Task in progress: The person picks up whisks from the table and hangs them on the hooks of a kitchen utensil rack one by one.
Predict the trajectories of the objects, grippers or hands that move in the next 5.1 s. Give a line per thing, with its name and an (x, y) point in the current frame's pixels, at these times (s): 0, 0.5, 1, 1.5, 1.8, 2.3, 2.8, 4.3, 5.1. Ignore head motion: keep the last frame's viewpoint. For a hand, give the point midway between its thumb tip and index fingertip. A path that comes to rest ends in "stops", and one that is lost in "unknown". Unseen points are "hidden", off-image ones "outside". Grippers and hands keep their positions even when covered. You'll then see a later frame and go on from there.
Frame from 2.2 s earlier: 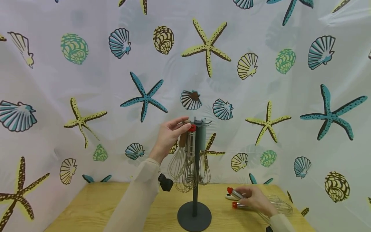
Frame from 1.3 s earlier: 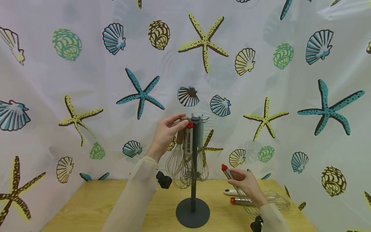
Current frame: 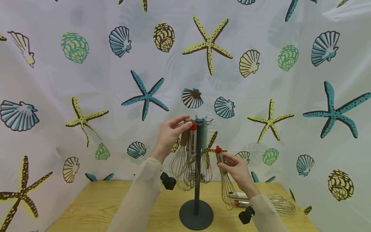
small steel whisk with red cap: (222, 167) (221, 161) (219, 151) (219, 148) (219, 145) (219, 143) (216, 144) (211, 145) (209, 146)
right hand: (207, 154) (207, 148) (205, 138) (206, 135) (205, 132) (204, 130) (201, 131) (197, 132) (196, 135)

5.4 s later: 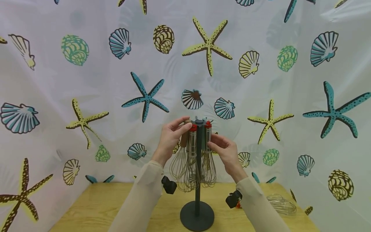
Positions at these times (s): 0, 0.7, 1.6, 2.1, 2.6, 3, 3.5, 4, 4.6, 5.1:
large steel whisk with red cap: (275, 205) (275, 205) (275, 205) (275, 205) (275, 205) (275, 205) (275, 205) (275, 205) (256, 206) (260, 215)
right hand: (198, 137) (203, 141) (208, 154) (212, 158) (214, 165) (219, 173) (226, 182) (230, 186) (231, 192) (231, 198)

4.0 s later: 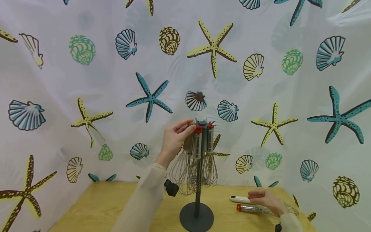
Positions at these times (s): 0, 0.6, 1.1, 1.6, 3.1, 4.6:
large steel whisk with red cap: (261, 209) (258, 210) (262, 219) (262, 220) (250, 202) (243, 184)
right hand: (232, 188) (232, 195) (233, 200) (232, 206) (221, 181) (219, 159)

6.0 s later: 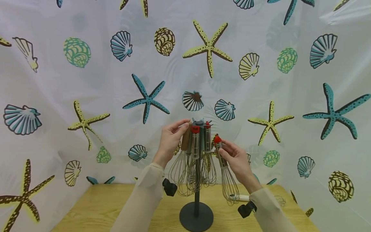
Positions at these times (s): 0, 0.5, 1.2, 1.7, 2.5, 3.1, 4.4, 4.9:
large steel whisk with red cap: (224, 164) (220, 158) (218, 153) (213, 154) (210, 154) stops
right hand: (207, 142) (205, 134) (203, 130) (199, 132) (198, 134) (199, 137) (213, 164) (218, 173)

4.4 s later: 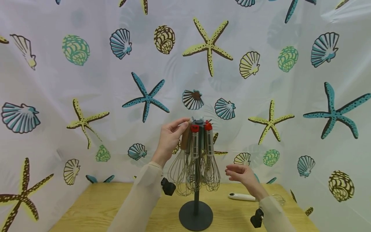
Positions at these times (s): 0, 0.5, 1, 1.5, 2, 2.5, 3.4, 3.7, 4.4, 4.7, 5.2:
white-handled whisk: (254, 198) (254, 198) (254, 198) (254, 198) (246, 200) (248, 206) (244, 212) (244, 214) (241, 210) (242, 207) (235, 197)
right hand: (213, 163) (218, 172) (223, 181) (227, 184) (229, 187) (232, 194) (228, 196) (227, 198) (226, 197) (224, 192) (219, 182)

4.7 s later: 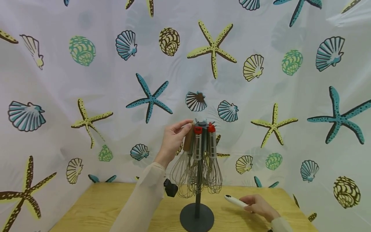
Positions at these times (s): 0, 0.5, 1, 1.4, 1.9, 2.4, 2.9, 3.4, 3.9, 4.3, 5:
white-handled whisk: (250, 209) (244, 200) (243, 194) (241, 187) (238, 183) (236, 179) (234, 176) (232, 174) (229, 170) (227, 169) (220, 167)
right hand: (226, 195) (222, 184) (221, 178) (223, 172) (221, 166) (220, 161) (218, 158) (216, 157) (214, 153) (210, 152) (205, 150)

